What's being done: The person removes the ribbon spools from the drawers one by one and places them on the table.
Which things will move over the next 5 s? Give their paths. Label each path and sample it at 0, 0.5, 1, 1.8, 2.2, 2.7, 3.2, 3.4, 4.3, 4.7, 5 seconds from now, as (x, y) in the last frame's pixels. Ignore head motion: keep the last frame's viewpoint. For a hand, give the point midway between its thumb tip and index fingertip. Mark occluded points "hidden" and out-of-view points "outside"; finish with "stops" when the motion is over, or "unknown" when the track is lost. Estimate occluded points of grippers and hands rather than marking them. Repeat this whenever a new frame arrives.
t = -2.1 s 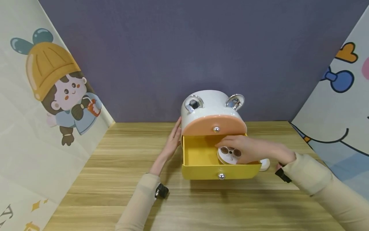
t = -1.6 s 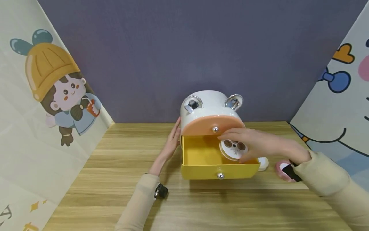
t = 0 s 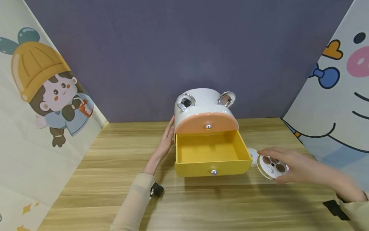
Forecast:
white ribbon spool with brown circles: (273, 166) (263, 181) (255, 190) (253, 193) (252, 190) stops
yellow drawer: (213, 156) (213, 156) (213, 156) (213, 156) (213, 156) (213, 156) (213, 156) (213, 156) (210, 152) (210, 148) (209, 146)
right hand: (269, 169) (259, 185) (252, 195) (250, 197) (248, 196) (223, 195) (214, 178) (214, 176) (210, 167) (210, 160) (208, 155)

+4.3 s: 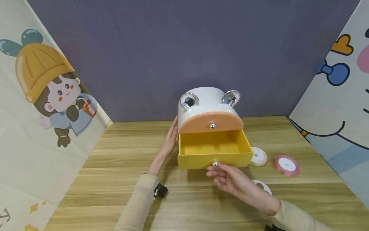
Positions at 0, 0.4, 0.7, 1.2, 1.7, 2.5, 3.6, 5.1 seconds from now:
yellow drawer: (214, 152) (214, 148) (213, 146) (212, 142) (210, 140) stops
gray-green drawer: hidden hidden hidden (202, 152) (202, 152) (202, 152) (209, 150) (212, 160)
right hand: (214, 168) (214, 160) (213, 155) (211, 147) (210, 144) (212, 153) (210, 155) (213, 170)

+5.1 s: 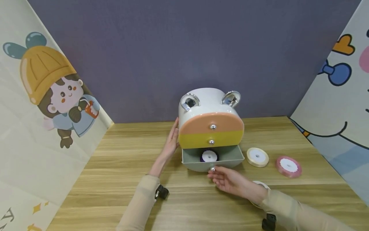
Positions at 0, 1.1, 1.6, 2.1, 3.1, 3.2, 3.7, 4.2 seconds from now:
purple ribbon spool: (209, 157) (209, 157) (209, 157) (209, 157) (209, 157) (209, 157) (210, 167) (210, 166)
right hand: (214, 171) (217, 180) (217, 183) (218, 183) (211, 163) stops

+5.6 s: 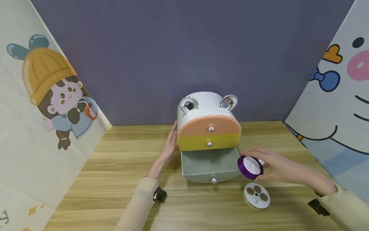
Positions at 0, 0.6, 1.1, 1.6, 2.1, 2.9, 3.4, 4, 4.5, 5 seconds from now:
purple ribbon spool: (250, 166) (282, 188) (287, 196) stops
right hand: (251, 168) (282, 190) (288, 198) (288, 202) (289, 202) (250, 198) (223, 197) (213, 185) (212, 182) (210, 172)

